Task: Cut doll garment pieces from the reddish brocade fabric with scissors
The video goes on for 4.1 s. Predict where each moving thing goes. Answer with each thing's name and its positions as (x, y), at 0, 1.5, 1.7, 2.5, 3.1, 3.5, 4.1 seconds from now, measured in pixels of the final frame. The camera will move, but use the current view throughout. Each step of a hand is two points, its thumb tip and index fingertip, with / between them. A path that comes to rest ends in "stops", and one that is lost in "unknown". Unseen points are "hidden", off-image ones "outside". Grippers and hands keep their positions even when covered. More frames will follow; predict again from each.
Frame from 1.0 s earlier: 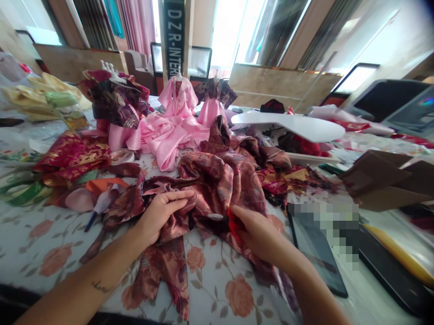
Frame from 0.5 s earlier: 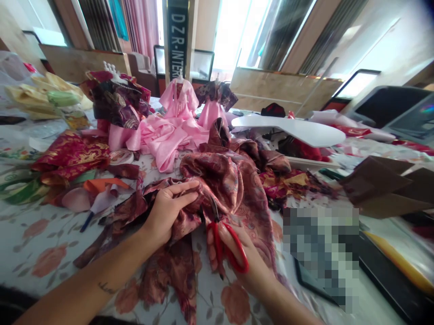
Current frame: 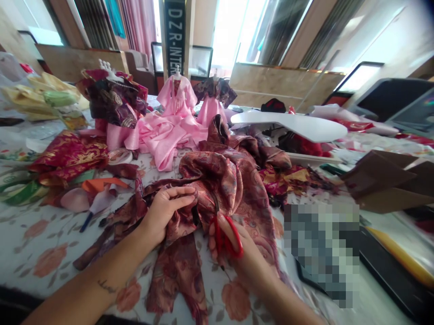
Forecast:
red-handled scissors: (221, 226) (215, 243) (215, 242) (215, 241) (217, 240) stops
left hand: (197, 199)/(194, 190) (201, 206)/(200, 195) stops
right hand: (217, 212)/(210, 234) (210, 229)/(203, 254) (210, 228)/(205, 252) (212, 227)/(209, 252) (212, 229)/(211, 255) (213, 227)/(210, 256) (215, 226)/(217, 255)

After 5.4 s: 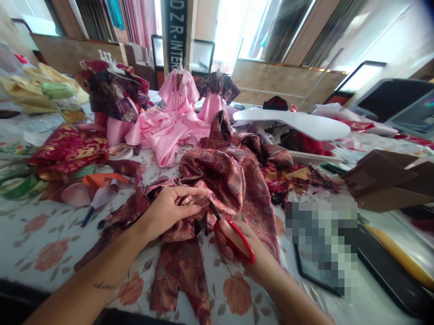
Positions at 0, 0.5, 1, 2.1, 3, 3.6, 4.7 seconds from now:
left hand: (201, 207)/(208, 192) (201, 208)/(208, 193) (200, 212)/(208, 196) (198, 212)/(206, 195) (191, 190)/(192, 184) (187, 190)/(196, 190) (192, 192)/(198, 192)
right hand: (219, 219)/(226, 246) (219, 219)/(236, 248) (217, 222)/(235, 247) (215, 226)/(233, 246) (217, 223)/(232, 242) (210, 225)/(226, 237) (209, 227)/(231, 238)

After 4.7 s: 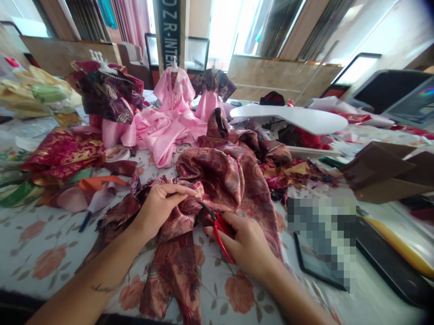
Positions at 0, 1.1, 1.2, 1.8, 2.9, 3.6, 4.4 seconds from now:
left hand: (190, 192)/(197, 191) (196, 204)/(201, 188) (196, 205)/(201, 188) (195, 204)/(200, 185) stops
right hand: (209, 227)/(231, 237) (213, 222)/(221, 249) (214, 221)/(219, 249) (221, 209)/(218, 245) (208, 219)/(223, 240) (209, 221)/(226, 240) (208, 220)/(228, 240)

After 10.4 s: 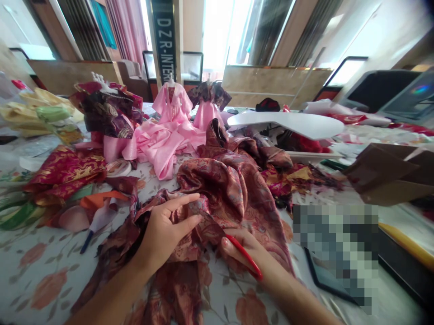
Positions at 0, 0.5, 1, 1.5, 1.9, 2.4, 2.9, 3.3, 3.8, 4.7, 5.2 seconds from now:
red-handled scissors: (233, 242) (231, 244) (230, 242) (230, 244) (229, 239) (228, 236) (227, 236) (231, 234) (232, 233) (242, 233) (248, 228)
reddish brocade fabric: (206, 209) (205, 209) (205, 209) (205, 210) (205, 208) (205, 207) (202, 206) (203, 204) (203, 203) (205, 205) (200, 199)
left hand: (199, 214)/(198, 195) (199, 218)/(202, 198) (198, 216)/(200, 197) (198, 218)/(201, 198) (199, 215)/(200, 195) (176, 193)/(171, 179) (161, 182)/(163, 176) (142, 175)/(160, 172) (182, 202)/(174, 171) (151, 176)/(148, 176) (163, 189)/(162, 188)
right hand: (218, 242)/(231, 259) (217, 241)/(231, 259) (215, 243)/(228, 259) (215, 241)/(230, 260) (215, 239)/(231, 256) (212, 233)/(224, 248) (213, 234)/(220, 248) (218, 232)/(226, 244) (217, 235)/(226, 245) (229, 218)/(239, 247) (232, 214)/(228, 226)

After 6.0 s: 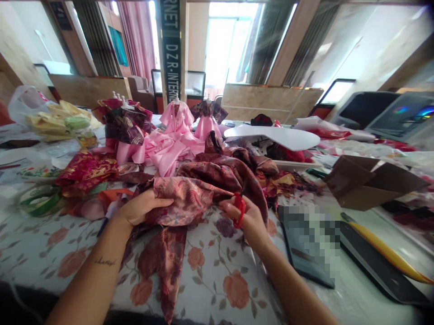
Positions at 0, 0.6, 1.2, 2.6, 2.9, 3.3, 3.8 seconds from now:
red-handled scissors: (239, 205) (232, 212) (227, 206) (222, 193) (219, 188) (225, 196) (228, 197)
reddish brocade fabric: (199, 193) (203, 201) (205, 208) (200, 206) (197, 202) (199, 206) (195, 205)
left hand: (176, 203)/(181, 194) (183, 207)/(184, 196) (199, 229)/(202, 207) (202, 232)/(201, 202) (198, 213)/(199, 196) (205, 249)/(210, 216) (182, 223)/(189, 218)
right hand: (224, 204)/(227, 203) (219, 215)/(228, 213) (222, 214)/(229, 214) (219, 197)/(221, 193) (218, 191)/(218, 187) (222, 196)/(226, 194) (229, 198)/(228, 197)

